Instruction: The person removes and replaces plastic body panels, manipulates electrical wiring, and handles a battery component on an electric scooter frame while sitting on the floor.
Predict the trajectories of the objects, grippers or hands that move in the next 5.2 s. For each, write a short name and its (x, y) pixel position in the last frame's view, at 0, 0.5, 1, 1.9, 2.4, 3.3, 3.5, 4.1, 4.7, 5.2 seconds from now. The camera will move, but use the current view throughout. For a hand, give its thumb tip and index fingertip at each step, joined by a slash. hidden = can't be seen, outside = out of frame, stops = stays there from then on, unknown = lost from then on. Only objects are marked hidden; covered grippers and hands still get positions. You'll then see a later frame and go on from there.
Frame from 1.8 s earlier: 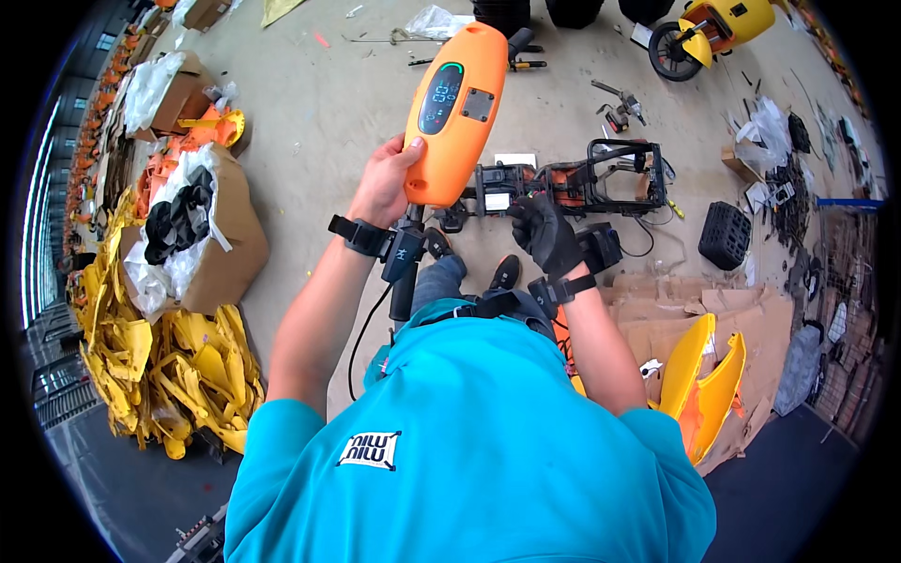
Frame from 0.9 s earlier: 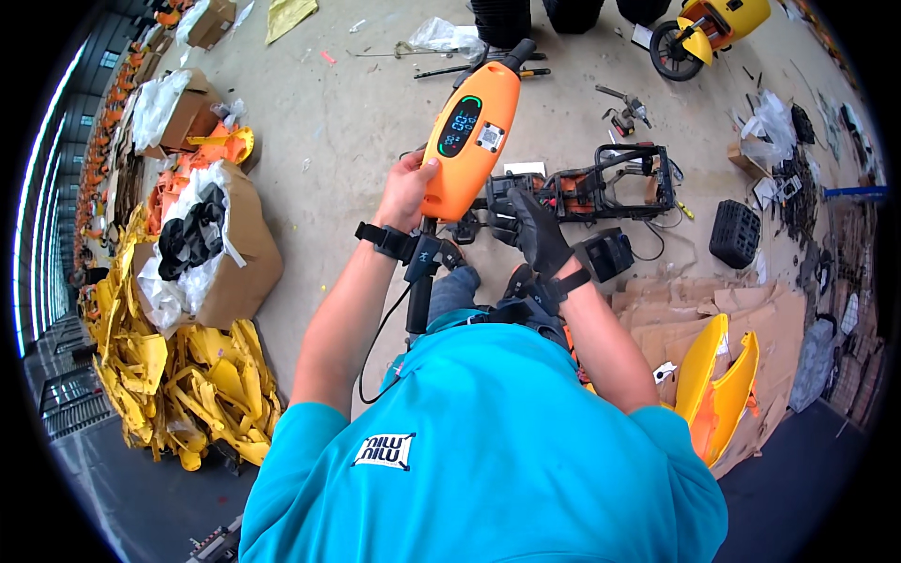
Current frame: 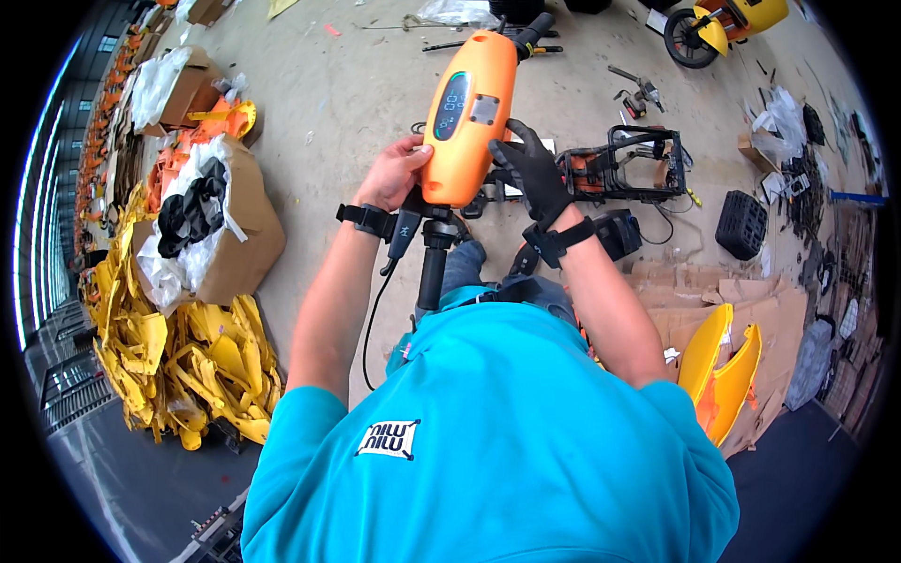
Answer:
orange dashboard panel with display: (470, 120) (477, 131) (479, 138) (492, 152) (539, 134) (524, 191) (496, 185) (489, 154) stops
left hand: (429, 144)/(439, 140) (441, 152)/(442, 143) (447, 156)/(446, 152) (463, 175)/(459, 156) (491, 202)/(486, 179) (522, 226)/(514, 218) (502, 220)/(488, 213) (490, 218)/(486, 216) (477, 220)/(476, 199) (406, 259)/(410, 237)
right hand: (495, 143)/(502, 125) (489, 158)/(490, 148) (496, 149)/(487, 147) (510, 160)/(489, 161) (561, 155)/(557, 139) (554, 238)/(541, 240) (558, 255)/(543, 258) (571, 285)/(560, 287) (594, 329)/(585, 331) (555, 381)/(547, 379)

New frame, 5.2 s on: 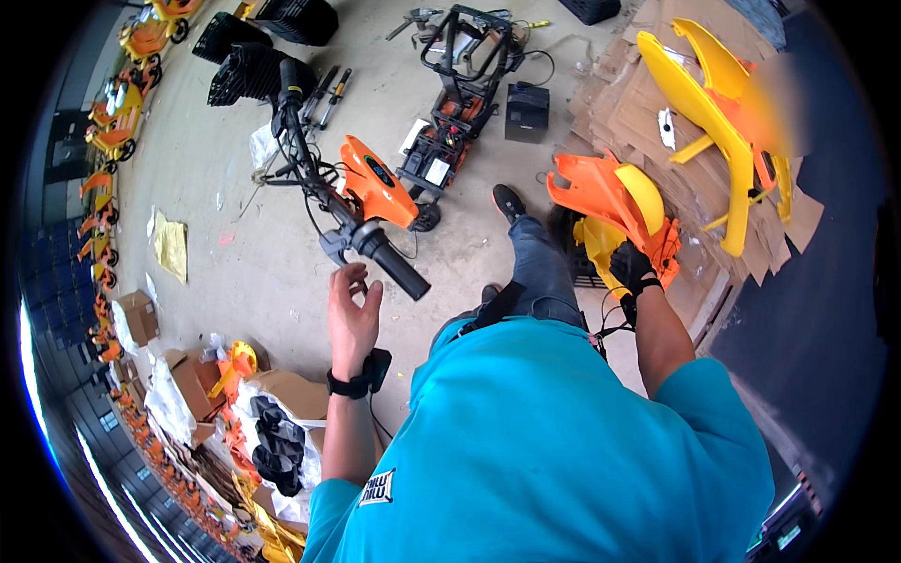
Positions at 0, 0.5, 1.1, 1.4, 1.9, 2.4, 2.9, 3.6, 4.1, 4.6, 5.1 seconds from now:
orange tail light panel: (664, 246) (664, 246) (664, 246) (664, 246) (664, 246) (664, 246) (673, 255) (695, 287) (598, 261) (490, 173) (416, 94)
black cable with yellow connector: hidden hidden hidden (656, 258) (650, 253) (659, 256) (703, 270) (789, 273) (743, 178) (526, 56) (372, 51)
left hand: (377, 285)/(363, 270) (419, 293)/(404, 259) (410, 269)/(395, 247) (398, 257)/(382, 238) (399, 239)/(378, 225) (414, 245)/(396, 230) (431, 249)/(413, 234) (458, 262)/(448, 240) (468, 275)/(456, 246) (465, 279)/(458, 252) (491, 289)/(492, 282)
right hand: (621, 240)/(615, 248) (637, 379)/(631, 382) (660, 334)/(655, 336) (645, 288)/(646, 290) (650, 276)/(642, 277) (651, 258)/(653, 260) (702, 268)/(698, 265) (790, 274)/(782, 262) (755, 195)/(740, 182) (526, 49)/(510, 59) (380, 44)/(381, 58)

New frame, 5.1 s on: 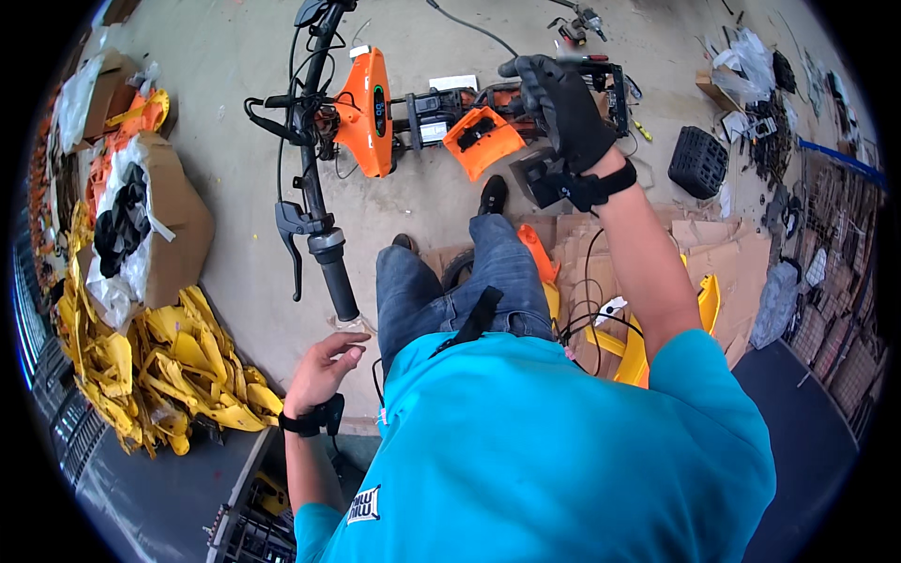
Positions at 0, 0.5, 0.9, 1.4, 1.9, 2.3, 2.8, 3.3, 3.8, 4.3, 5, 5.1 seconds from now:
orange tail light panel: (483, 139) (485, 41) (492, 38) (490, 46) (477, 34) (457, 109) (469, 140) (562, 86) (584, 102) stops
black cable with yellow connector: (510, 53) (527, 2) (507, 112) (493, 117) (477, 148) (462, 142) (476, 195) (547, 132) (561, 132) (460, 161) (510, 145) (512, 145)
left hand: (360, 353)/(367, 340) (494, 216)/(491, 198) (500, 113)/(500, 115) (460, 81)/(485, 93) (455, 142)/(469, 147) (408, 124)/(455, 127) (460, 183)/(460, 184) (559, 125)/(556, 120) (565, 138)/(549, 136) (467, 153)/(469, 169) (474, 160)/(468, 161) (467, 154)/(462, 155)
right hand: (522, 64)/(505, 74) outside (517, 91)/(512, 95) (519, 112)/(504, 121) (483, 72)/(471, 76) (520, 140)/(501, 142) (535, 175)/(528, 175) (612, 127)/(608, 119) (620, 148)/(622, 145) (533, 150)/(530, 148) (506, 148)/(503, 149) (510, 148)/(507, 150)

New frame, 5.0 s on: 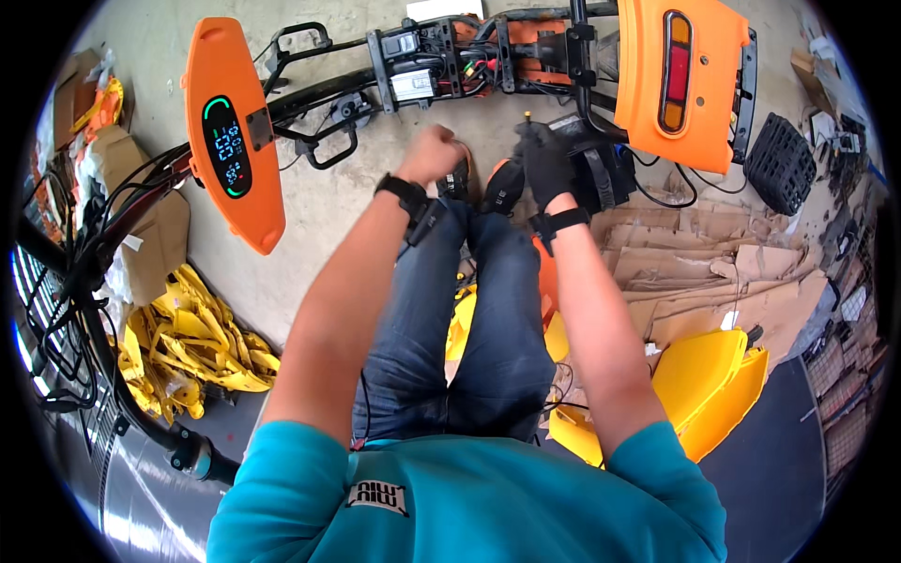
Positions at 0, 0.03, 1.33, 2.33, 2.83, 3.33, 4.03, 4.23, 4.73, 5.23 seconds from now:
black cable with yellow connector: (529, 127) (534, 126) (492, 65) (474, 97) (479, 95) (480, 99) (460, 83) (454, 88) (450, 97) (472, 90)
left hand: (465, 148)/(458, 145) (454, 138)/(448, 135) (446, 94)/(449, 96) (455, 101)/(461, 92) (457, 98)/(463, 88) (457, 98)/(464, 90) (452, 90)/(456, 94) (448, 92)/(450, 94) (444, 101)/(449, 98) (449, 101)/(448, 95)
right hand: (522, 131)/(517, 131) (529, 131)/(525, 130) (483, 74)/(485, 76) (469, 100)/(471, 104) (475, 97)/(478, 103) (479, 99)/(482, 100) (459, 95)/(457, 95) (458, 100)/(457, 98) (448, 91)/(448, 97) (467, 85)/(469, 94)

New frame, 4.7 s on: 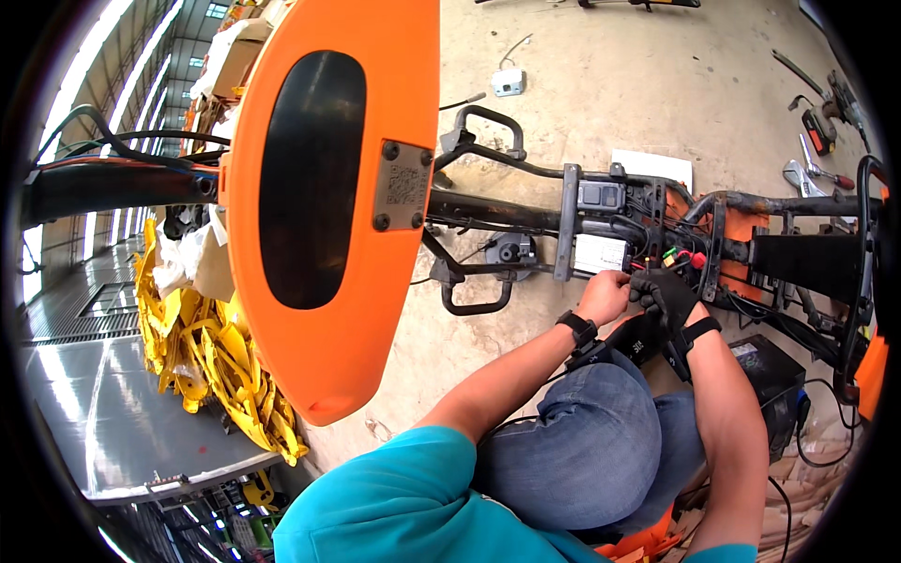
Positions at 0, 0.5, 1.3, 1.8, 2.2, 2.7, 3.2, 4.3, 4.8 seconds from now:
black cable with yellow connector: (633, 286) (659, 285) (650, 299) (645, 293) (645, 289) (665, 275) (650, 280) (653, 297) (654, 297)
right hand: (634, 278)/(632, 285) (656, 276)/(653, 289) (650, 292)/(644, 301) (646, 287)/(645, 295) (649, 283)/(648, 295) (659, 268)/(660, 284) (650, 285)/(653, 284) (658, 303)/(655, 298) (659, 305)/(657, 300)

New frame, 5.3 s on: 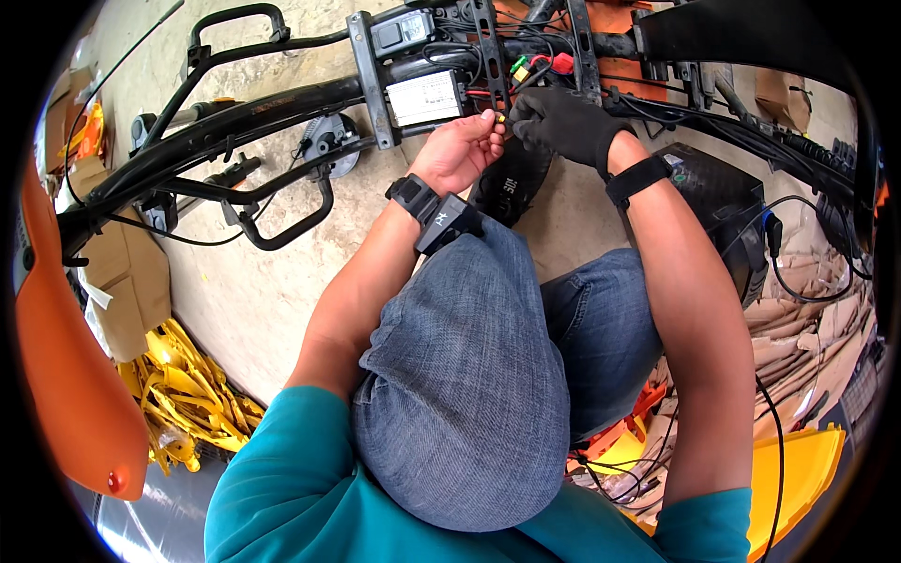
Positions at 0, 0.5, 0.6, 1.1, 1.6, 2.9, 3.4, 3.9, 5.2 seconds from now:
black cable with yellow connector: (510, 121) (512, 124) (511, 124) (512, 128) (508, 131) (488, 130) (516, 145) (543, 161) (557, 161)
left hand: (488, 111)/(496, 118) (490, 114)/(500, 119) (491, 114)/(501, 119) (494, 115)/(500, 122) (494, 118)/(498, 126) (475, 114)/(485, 122) (454, 114)/(462, 123) (441, 131)/(435, 126) (466, 92)/(442, 71)
right hand: (522, 130)/(521, 124) (530, 132)/(529, 138) (530, 132)/(528, 138) (519, 135)/(522, 146) (516, 155)/(519, 151) (489, 142)/(484, 132) (513, 95)/(519, 92) (796, 301)/(796, 283) (740, 223)/(771, 218)

